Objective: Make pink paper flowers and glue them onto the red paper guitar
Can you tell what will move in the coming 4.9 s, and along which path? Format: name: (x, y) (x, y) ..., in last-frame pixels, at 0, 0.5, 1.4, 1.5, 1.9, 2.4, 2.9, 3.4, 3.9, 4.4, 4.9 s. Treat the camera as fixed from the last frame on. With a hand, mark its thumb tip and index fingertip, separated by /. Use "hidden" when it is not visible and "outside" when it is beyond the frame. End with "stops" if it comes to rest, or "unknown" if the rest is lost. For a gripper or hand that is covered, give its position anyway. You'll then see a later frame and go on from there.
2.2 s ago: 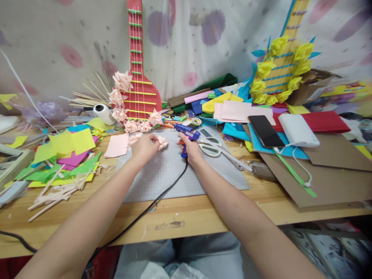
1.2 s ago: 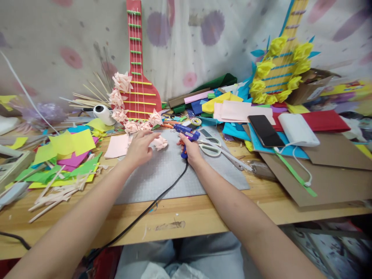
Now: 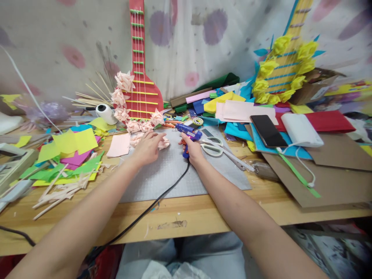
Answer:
left hand: (154, 150)/(166, 135) (158, 146)/(156, 126) (171, 142)/(163, 123) (174, 145)/(162, 125) (169, 148)/(166, 128) (168, 139)/(157, 127) (148, 153)/(143, 153) (147, 153)/(139, 152) (147, 154)/(142, 152) (146, 152)/(143, 148) (146, 148)/(145, 151)

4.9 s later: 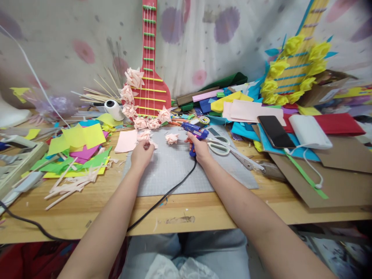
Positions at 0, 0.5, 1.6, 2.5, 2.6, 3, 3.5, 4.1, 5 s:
blue hot glue gun: (195, 131) (195, 131) (188, 135) (173, 147) stops
pink paper petal: (153, 144) (151, 146) (141, 141) (149, 146) stops
left hand: (154, 145)/(152, 147) (152, 145)/(145, 143) (142, 142)/(140, 140) (151, 143)/(147, 142) stops
right hand: (188, 132)/(188, 140) (188, 132)/(188, 140) (180, 137)/(180, 143) (167, 154)/(168, 149) stops

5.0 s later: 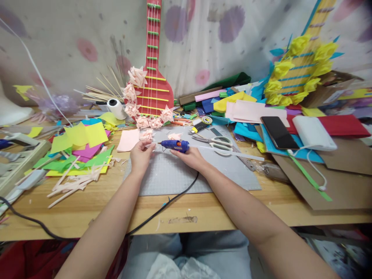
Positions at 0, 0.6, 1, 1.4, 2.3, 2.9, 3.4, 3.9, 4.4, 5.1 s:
blue hot glue gun: (176, 145) (175, 146) (175, 146) (197, 131) (201, 130) stops
pink paper petal: (153, 146) (153, 146) (152, 144) (150, 145) (158, 145) (159, 141) (167, 134) (170, 136) hidden hidden
left hand: (156, 144)/(152, 142) (154, 143)/(153, 141) (153, 143)/(152, 141) (153, 144)/(147, 144) (158, 150)/(154, 144) (162, 144)/(155, 145) (170, 133)/(163, 136) (172, 135)/(170, 137) (163, 130)/(163, 139) (168, 136)/(173, 126)
right hand: (171, 151)/(171, 149) (170, 152)/(169, 147) (170, 152)/(170, 147) (188, 134)/(188, 142) (194, 130)/(193, 138) stops

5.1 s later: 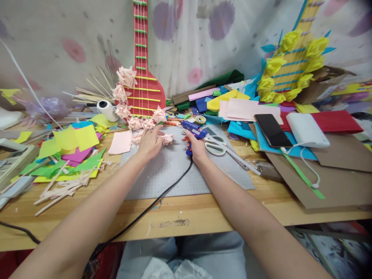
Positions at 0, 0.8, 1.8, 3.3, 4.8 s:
blue hot glue gun: (194, 130) (194, 131) (173, 141) (176, 140) (181, 136)
pink paper flower: (167, 139) (167, 140) (159, 138) stops
left hand: (159, 138)/(165, 127) (164, 145)/(165, 123) (138, 149)/(139, 143) (150, 152)/(147, 147) (147, 150)/(140, 145)
right hand: (186, 130)/(186, 138) (186, 131)/(186, 138) (168, 146)/(170, 150) (170, 144)/(171, 147) (173, 140)/(175, 145)

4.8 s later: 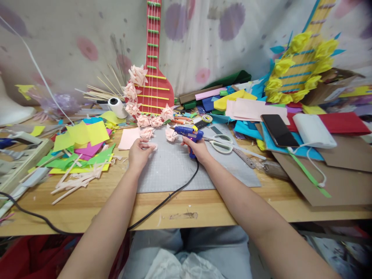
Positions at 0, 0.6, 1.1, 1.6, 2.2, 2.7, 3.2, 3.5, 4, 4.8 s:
blue hot glue gun: (189, 133) (185, 133) (185, 133) (184, 135) (186, 132) (185, 132) (185, 133) (185, 133) (181, 140) (181, 141)
pink paper petal: (153, 146) (166, 146) (162, 147) (162, 147) (153, 145) (155, 145) stops
left hand: (155, 146)/(148, 141) (174, 146)/(166, 144) (167, 148)/(161, 141) (168, 148)/(163, 142) (154, 145)/(155, 143) (160, 144)/(159, 144) (161, 142)/(158, 142) (157, 141)/(152, 142) stops
right hand: (182, 136)/(183, 142) (173, 145)/(178, 140) (174, 145)/(179, 142) (173, 147)/(178, 143) (176, 142)/(179, 141) (172, 143)/(178, 141) (176, 146)/(179, 143) (177, 143)/(181, 143) (176, 147)/(179, 149) (176, 147)/(178, 149)

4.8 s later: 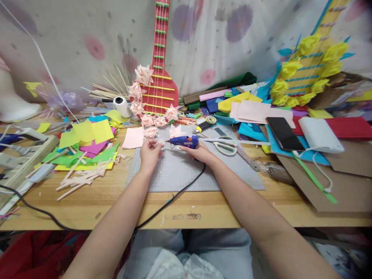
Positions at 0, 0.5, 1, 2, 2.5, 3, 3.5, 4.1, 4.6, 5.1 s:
blue hot glue gun: (185, 141) (185, 141) (186, 139) (184, 141) (183, 140) (182, 141) (184, 141) (206, 128) stops
right hand: (180, 148)/(182, 149) (180, 147)/(182, 149) (181, 144)/(183, 148) (180, 147)/(183, 150) (178, 146)/(178, 147) (177, 147)/(177, 147) (179, 146)/(183, 152) (200, 129)/(198, 137) stops

